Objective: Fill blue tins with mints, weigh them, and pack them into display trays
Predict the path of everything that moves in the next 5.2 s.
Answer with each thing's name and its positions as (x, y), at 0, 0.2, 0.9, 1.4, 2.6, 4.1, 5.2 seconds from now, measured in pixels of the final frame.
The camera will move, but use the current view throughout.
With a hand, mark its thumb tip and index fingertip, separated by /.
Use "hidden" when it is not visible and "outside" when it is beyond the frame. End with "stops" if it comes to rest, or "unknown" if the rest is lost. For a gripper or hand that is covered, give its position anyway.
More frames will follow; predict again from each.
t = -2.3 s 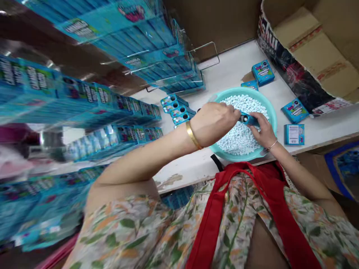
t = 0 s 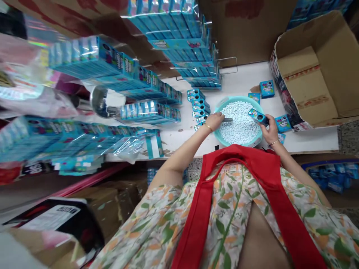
narrow metal scoop: (227, 120) (229, 120) (241, 123) (244, 121) (218, 133) (243, 123) (245, 124)
blue mint tin: (258, 116) (259, 116) (251, 123) (247, 124) (200, 129) stops
blue mint tin: (281, 138) (281, 138) (281, 138) (281, 138) hidden (247, 124) (268, 119)
left hand: (222, 120)/(224, 120) (237, 126)/(240, 125) (234, 124)/(236, 121) (235, 123)/(236, 121) (215, 137)/(214, 132) (237, 125)/(239, 122) (241, 127)/(242, 124)
right hand: (260, 123)/(263, 116) (261, 123)/(264, 116) (255, 129)/(253, 121) (250, 130)/(250, 123) unknown

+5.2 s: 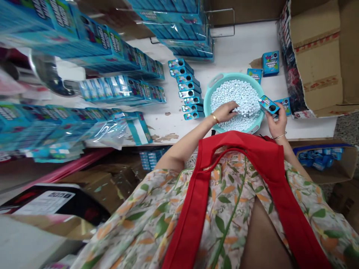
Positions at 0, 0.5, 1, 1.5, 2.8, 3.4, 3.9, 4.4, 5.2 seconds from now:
narrow metal scoop: (242, 111) (244, 109) (226, 100) hidden (228, 100) (239, 110) (246, 106) (244, 111) (198, 113)
blue mint tin: (269, 106) (249, 109) (257, 106) (268, 105) (256, 104) (260, 101) (249, 109) (244, 118) (196, 122)
left hand: (238, 113)/(239, 110) (235, 109)/(237, 105) (219, 103)/(219, 101) (239, 116)/(242, 113) (222, 102)/(224, 102) (231, 112)/(233, 108) (240, 107)/(240, 110) (235, 120)/(236, 112) (199, 121)/(196, 116)
right hand: (266, 113)/(272, 102) (252, 116)/(249, 105) (257, 112)/(259, 103) (264, 112)/(271, 102) (257, 112)/(258, 101) (259, 110)/(264, 99) (249, 114)/(247, 104) (245, 121)/(246, 107) unknown

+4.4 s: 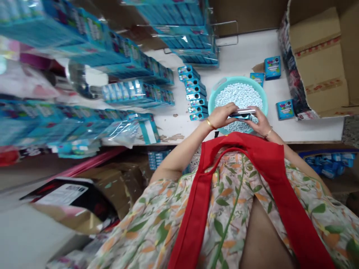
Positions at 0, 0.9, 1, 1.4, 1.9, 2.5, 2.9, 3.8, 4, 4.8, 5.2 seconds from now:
narrow metal scoop: (245, 111) (201, 114) (219, 111) (228, 111) (241, 111) (237, 104) (235, 100) (239, 109) stops
blue mint tin: (243, 117) (199, 122) (195, 122) stops
blue mint tin: (286, 110) (283, 106) (283, 106) (274, 109) (264, 106) (251, 112) (262, 101) (249, 109) (249, 111) (261, 100) (255, 104)
left hand: (236, 120)/(237, 112) (202, 122)/(200, 118) (213, 117)/(214, 112) (235, 114)/(241, 111) (233, 116)/(236, 112) (238, 109)/(238, 113) (228, 103)/(231, 103) (231, 112)/(234, 110) (235, 108)/(240, 106) (239, 122)/(244, 118) (232, 114)/(235, 110)

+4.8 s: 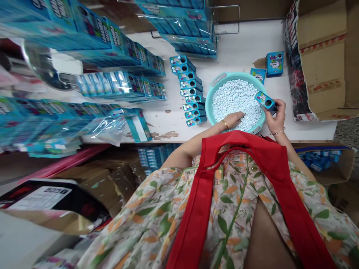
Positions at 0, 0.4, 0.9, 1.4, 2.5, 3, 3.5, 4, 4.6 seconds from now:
narrow metal scoop: (242, 111) (242, 111) hidden hidden hidden (231, 108) (156, 76) (214, 88) (227, 95)
blue mint tin: (265, 101) (257, 105) (253, 110) (258, 104) (253, 112) (232, 114) (166, 83) (171, 86) (171, 86)
blue mint tin: (258, 75) (258, 75) (258, 75) (258, 75) (258, 75) (258, 75) (259, 74) (271, 66) (275, 102)
left hand: (239, 121)/(243, 117) (234, 115)/(237, 110) (243, 109)/(243, 111) (235, 108)/(239, 106) (244, 111)/(244, 113) (219, 115)/(221, 108) (163, 90)/(157, 86) (207, 98)/(206, 93) (235, 114)/(239, 113)
right hand: (264, 110)/(272, 100) (259, 114)/(262, 103) (252, 115)/(252, 106) (259, 112)/(262, 103) (250, 117)/(251, 108) (236, 119)/(239, 101) (256, 76)/(274, 67) (267, 74)/(276, 63) (281, 99)/(279, 99)

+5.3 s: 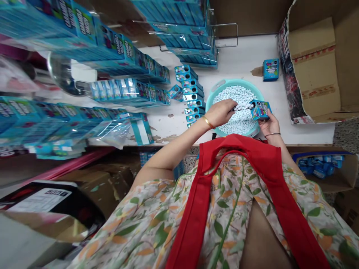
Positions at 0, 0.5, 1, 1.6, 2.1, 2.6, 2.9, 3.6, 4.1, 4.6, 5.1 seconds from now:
blue mint tin: (261, 111) (257, 111) (270, 109) (262, 112) (257, 113) (255, 113) (263, 111) (260, 114) (254, 115) (259, 114) (261, 114)
left hand: (233, 112)/(236, 108) (237, 106)/(238, 110) (235, 119)/(240, 116) (234, 115)/(237, 110) (233, 109)/(238, 109) (226, 106)/(229, 105) (230, 115)/(233, 114) (232, 115)/(236, 110) (235, 109)/(238, 113) (234, 118)/(237, 117) (230, 117)/(233, 113)
right hand: (267, 108)/(266, 110) (262, 108)/(260, 110) (276, 109)/(274, 110) (268, 111)/(266, 112) (262, 111)/(260, 112) (261, 111)/(259, 111) (266, 112)/(268, 110) (265, 113)/(264, 113) (261, 113)/(258, 114) (264, 111)/(263, 113) (267, 113)/(264, 114)

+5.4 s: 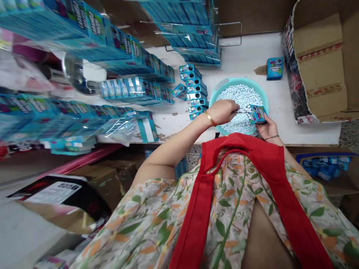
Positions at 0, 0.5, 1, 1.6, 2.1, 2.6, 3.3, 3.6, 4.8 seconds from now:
narrow metal scoop: (243, 110) (244, 102) (244, 97) (172, 94) (190, 90) (208, 96) (243, 109) (244, 106) (242, 113)
blue mint tin: (257, 114) (255, 114) (242, 109) (178, 102) stops
blue mint tin: (275, 68) (275, 68) (275, 68) (275, 66) (272, 65) (267, 80) (257, 109) (252, 111) (257, 104)
left hand: (235, 113)/(238, 112) (239, 109)/(235, 106) (242, 113)/(237, 109) (172, 104)/(169, 98) (190, 99)/(187, 96) (239, 113)/(244, 110) (233, 113)/(238, 110) (237, 112)/(239, 110) (233, 117)/(236, 113)
right hand: (262, 113)/(261, 113) (259, 114)/(256, 114) (244, 114)/(242, 113) (270, 79)/(280, 69) (266, 74)/(285, 60) unknown

